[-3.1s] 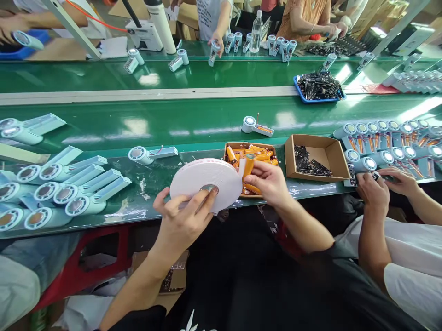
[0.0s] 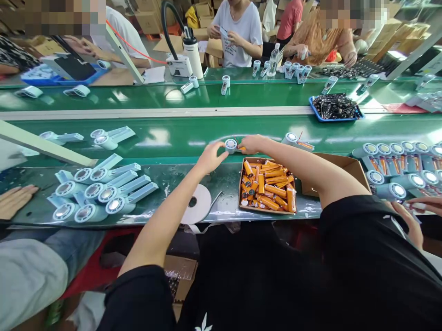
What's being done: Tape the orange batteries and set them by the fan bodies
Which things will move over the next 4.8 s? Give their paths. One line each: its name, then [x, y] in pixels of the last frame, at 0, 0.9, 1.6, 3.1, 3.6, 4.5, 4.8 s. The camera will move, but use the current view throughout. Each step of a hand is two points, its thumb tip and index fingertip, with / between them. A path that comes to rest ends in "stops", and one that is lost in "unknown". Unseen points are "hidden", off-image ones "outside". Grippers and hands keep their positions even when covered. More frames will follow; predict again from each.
white tape roll: [194, 203] [214, 191] [218, 199] [203, 199] stops
orange battery: [242, 149] hidden [305, 142] stops
orange battery: hidden hidden [257, 183] [322, 188] [256, 138] [237, 144] [245, 144]
light blue fan body: [234, 146] [294, 140] stops
light blue fan body: [126, 202] [126, 202] [126, 202] [128, 197] [228, 148] [231, 143] [236, 145]
left hand: [227, 153]/[226, 150] [219, 211]/[214, 194] [223, 213]/[223, 202] [138, 200]/[144, 196] [228, 149]/[229, 152] [235, 141]/[236, 138] [205, 216]/[209, 197]
right hand: [242, 153]/[238, 150] [256, 169]/[246, 174] [252, 189]/[249, 169] [318, 192]/[335, 195] [254, 139]/[255, 126] [237, 153]/[239, 152] [242, 147]/[238, 141]

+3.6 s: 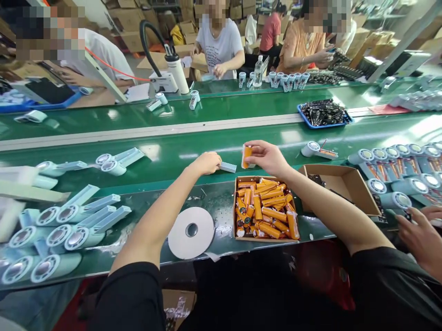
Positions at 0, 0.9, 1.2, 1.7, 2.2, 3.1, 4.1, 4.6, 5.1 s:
white tape roll: [191, 232] [191, 232] [193, 232] [191, 230] [207, 231] [205, 239] [188, 230] stops
orange battery: [246, 156] [227, 160] [235, 161] [268, 157] stops
orange battery: hidden hidden hidden hidden [249, 205] [256, 214] [308, 166] [228, 160] [231, 167]
light blue fan body: [218, 165] [221, 161] [226, 164] [257, 158] stops
light blue fan body: [118, 165] [118, 165] [118, 165] [118, 165] [118, 165] [118, 165] [193, 156] [220, 165] [223, 166]
left hand: [219, 166]/[220, 169] [225, 157]/[227, 154] [197, 250]/[200, 225] [198, 247]/[190, 234] [213, 248]/[208, 230] [220, 248]/[218, 236] [194, 164]/[197, 164] [220, 161]/[220, 162] [224, 159]/[225, 160]
right hand: [244, 158]/[244, 143] [229, 170]/[231, 167] [233, 164]/[228, 158] [226, 297]/[233, 299] [248, 214]/[241, 213] [251, 219]/[251, 198] [305, 171]/[319, 154] [229, 165]/[224, 158] [230, 171]/[228, 168]

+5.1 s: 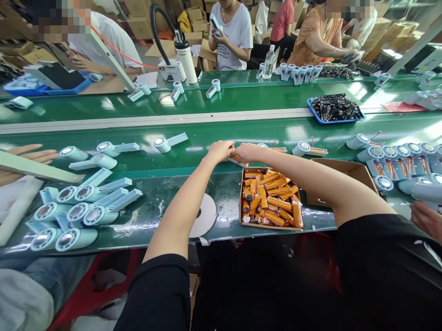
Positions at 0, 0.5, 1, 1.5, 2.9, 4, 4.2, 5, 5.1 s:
white tape roll: [202, 214] [202, 214] [202, 214] [202, 214] [202, 214] [202, 214] [193, 214] [207, 200] [217, 204]
orange battery: [238, 158] [245, 160] [242, 158] hidden hidden hidden [307, 149] stops
light blue fan body: [231, 155] [235, 158] [235, 155] [241, 145] [252, 145] [264, 147] [296, 146] stops
light blue fan body: [167, 143] [167, 143] [167, 143] [174, 142] [168, 189] stops
light blue fan body: [98, 162] [98, 162] [98, 162] [98, 162] hidden [148, 184] stops
left hand: [232, 151]/[232, 151] [236, 150]/[237, 151] [241, 150]/[242, 150] [179, 149]/[180, 141] unknown
right hand: [237, 162]/[234, 159] [241, 157]/[243, 156] [239, 163]/[242, 158] [246, 153]/[248, 153] [258, 153]/[259, 153] [267, 153]/[264, 150] [270, 188]/[263, 185] [256, 208]/[256, 199] [257, 205]/[258, 199]

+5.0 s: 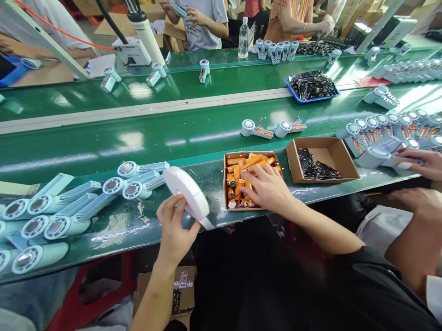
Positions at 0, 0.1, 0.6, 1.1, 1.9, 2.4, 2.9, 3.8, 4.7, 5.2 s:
white tape roll: [186, 192] [198, 195] [210, 206] [213, 211] [215, 213] [193, 214] [192, 214] [192, 214] [192, 214] [169, 210]
orange battery: [249, 179] [249, 182] [248, 189] [240, 195] [259, 188] [266, 185] [299, 160] [221, 135] [235, 131] [246, 136]
light blue fan body: [142, 188] [142, 188] [142, 188] [142, 188] [142, 188] [142, 188] [166, 178] [211, 142] [223, 133] [234, 137]
left hand: [198, 214]/[194, 199] [200, 214]/[198, 201] [210, 227]/[213, 213] [210, 230]/[217, 216] [231, 233]/[233, 219] [180, 216]/[180, 204] [162, 185]/[174, 177] [214, 138]/[214, 138] [214, 172]/[212, 170] [187, 225]/[176, 216]
right hand: [240, 194]/[240, 185] [241, 191]/[242, 185] [253, 199]/[253, 193] [250, 212]/[244, 197] [265, 185]/[260, 174] [269, 188]/[275, 158] [299, 171]/[313, 144] [222, 143]/[217, 134] [236, 133]/[231, 132] [239, 244]/[226, 210]

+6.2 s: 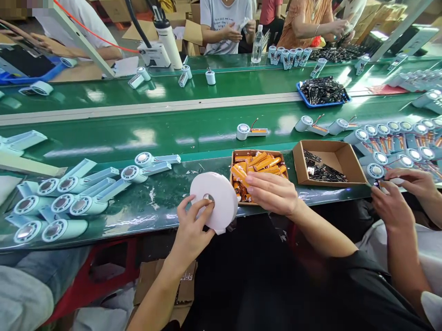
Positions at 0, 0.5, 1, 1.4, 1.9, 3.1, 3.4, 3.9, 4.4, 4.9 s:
white tape roll: [213, 200] [211, 198] [212, 190] [207, 204] [194, 196] stops
orange battery: [241, 175] [245, 187] [253, 178] [319, 136] [236, 219] [224, 214] [234, 218] [237, 220] [247, 232] [244, 237]
left hand: [205, 220]/[216, 203] [201, 215]/[219, 202] [211, 206]/[223, 192] [201, 220]/[213, 206] [239, 229]/[237, 204] [230, 219]/[229, 214] [242, 231]/[235, 217] [243, 240]/[238, 222] [242, 242]/[236, 233] [243, 243]/[235, 237]
right hand: [251, 196]/[242, 193] [250, 195]/[243, 169] [251, 183]/[250, 169] [321, 137]/[326, 119] [238, 211]/[225, 207] [256, 204]/[252, 195] [242, 246]/[226, 213] [241, 228]/[232, 215] [253, 226]/[238, 213] [251, 232]/[234, 218]

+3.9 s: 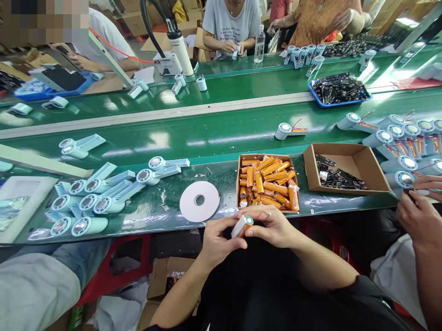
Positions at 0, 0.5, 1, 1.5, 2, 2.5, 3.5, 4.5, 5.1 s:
orange battery: [242, 227] [251, 241] [249, 245] [262, 246] [299, 226] [304, 225] [300, 158] [240, 138] [243, 142]
light blue fan body: [163, 164] [163, 164] [163, 164] [163, 164] [163, 164] [163, 164] [209, 143] [233, 141] [236, 139]
left hand: [247, 249]/[243, 228] [246, 250]/[240, 241] [247, 251]/[240, 244] [245, 239]/[245, 247] [240, 241]/[248, 242] [206, 209]/[214, 207] [207, 148]/[213, 150] [233, 136]/[233, 137] [237, 136]/[239, 137]
right hand: [245, 236]/[236, 222] [257, 235]/[242, 220] [255, 241]/[238, 225] [272, 247]/[257, 232] [309, 224]/[298, 207] [313, 224]/[307, 208] [305, 155]/[302, 144] [239, 140]/[239, 140] [243, 144]/[242, 144]

